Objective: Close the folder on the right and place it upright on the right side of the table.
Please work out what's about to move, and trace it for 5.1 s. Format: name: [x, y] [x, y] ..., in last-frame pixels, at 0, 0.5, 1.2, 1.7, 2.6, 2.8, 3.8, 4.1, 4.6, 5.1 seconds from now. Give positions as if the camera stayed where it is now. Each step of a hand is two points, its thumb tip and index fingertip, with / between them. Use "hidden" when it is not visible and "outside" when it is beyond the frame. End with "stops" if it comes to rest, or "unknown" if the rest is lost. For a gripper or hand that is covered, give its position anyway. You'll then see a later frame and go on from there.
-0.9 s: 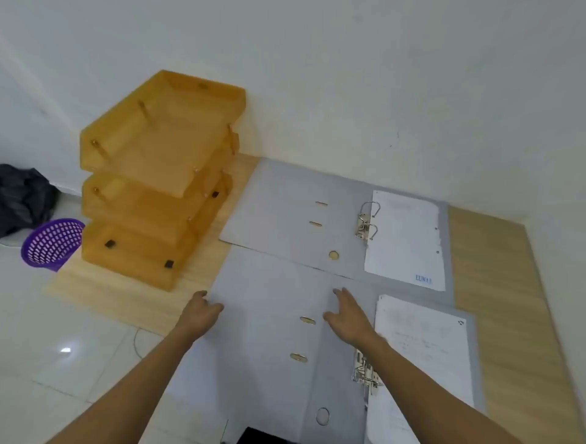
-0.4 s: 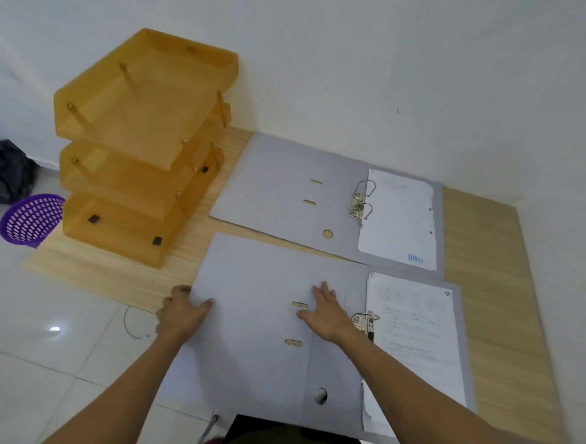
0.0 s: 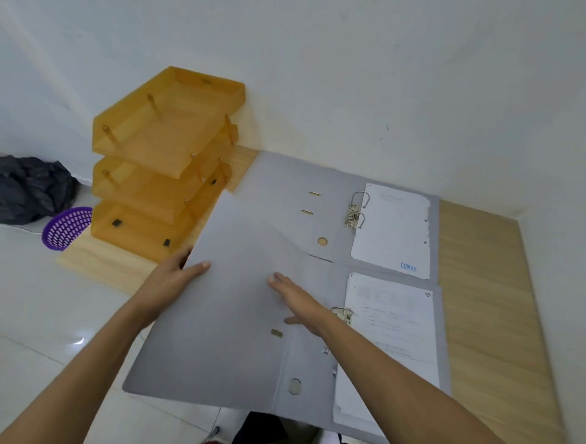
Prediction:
grey lever arch folder: [298, 330] [345, 347] [357, 349] [349, 350] [406, 333] [430, 316] [517, 264] [521, 254] [533, 246] [536, 240]
left hand: [211, 260]/[216, 252] [354, 249]/[357, 234] [359, 331]/[325, 290] [358, 338]/[328, 308] [466, 292]/[460, 302] [507, 287]/[500, 274] [562, 300]/[561, 236] [576, 288]/[555, 235] outside/[570, 226] [574, 273]/[566, 243]
right hand: [270, 275]/[277, 271] [341, 238]/[349, 227] [431, 341]/[456, 315] [412, 369]/[423, 331] [477, 283]/[439, 283] [538, 250]/[507, 243] outside outside outside outside

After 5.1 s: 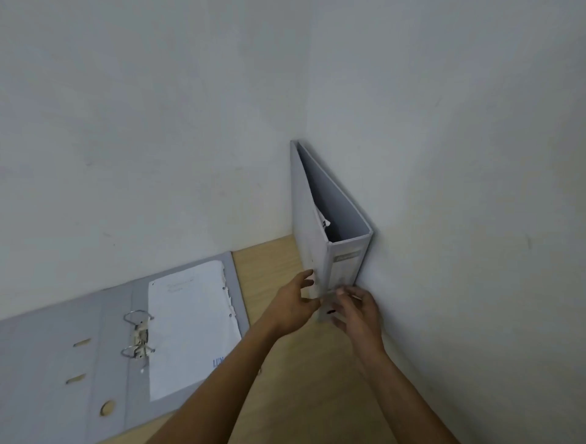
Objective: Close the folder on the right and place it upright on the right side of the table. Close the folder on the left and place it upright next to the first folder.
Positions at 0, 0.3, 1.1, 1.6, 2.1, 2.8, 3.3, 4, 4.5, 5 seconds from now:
grey lever arch folder: [114, 350] [114, 350] [114, 350] [140, 364] [129, 376] [106, 401] [157, 373] [195, 378] [199, 382] [212, 322]
left hand: [322, 298]/[310, 266] [270, 328]/[267, 304] outside outside outside outside [85, 378]/[91, 360] [140, 434]/[87, 409] [92, 397]/[146, 387] [185, 379]/[190, 333]
right hand: [338, 291]/[340, 289] [304, 317]/[310, 309] [42, 435]/[63, 414] outside/[72, 431] outside/[32, 424] outside [143, 355]/[141, 332] [178, 420]/[189, 371] [175, 378]/[203, 356] [162, 339]/[191, 289]

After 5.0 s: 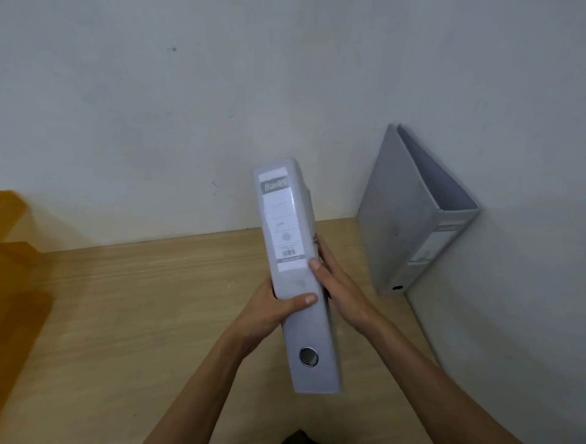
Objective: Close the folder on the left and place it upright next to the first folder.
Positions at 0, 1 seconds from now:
grey lever arch folder: [298, 273] [382, 224]
left hand: [317, 296]/[308, 266] [389, 272]/[363, 227]
right hand: [307, 258]/[312, 231] [399, 268]/[405, 264]

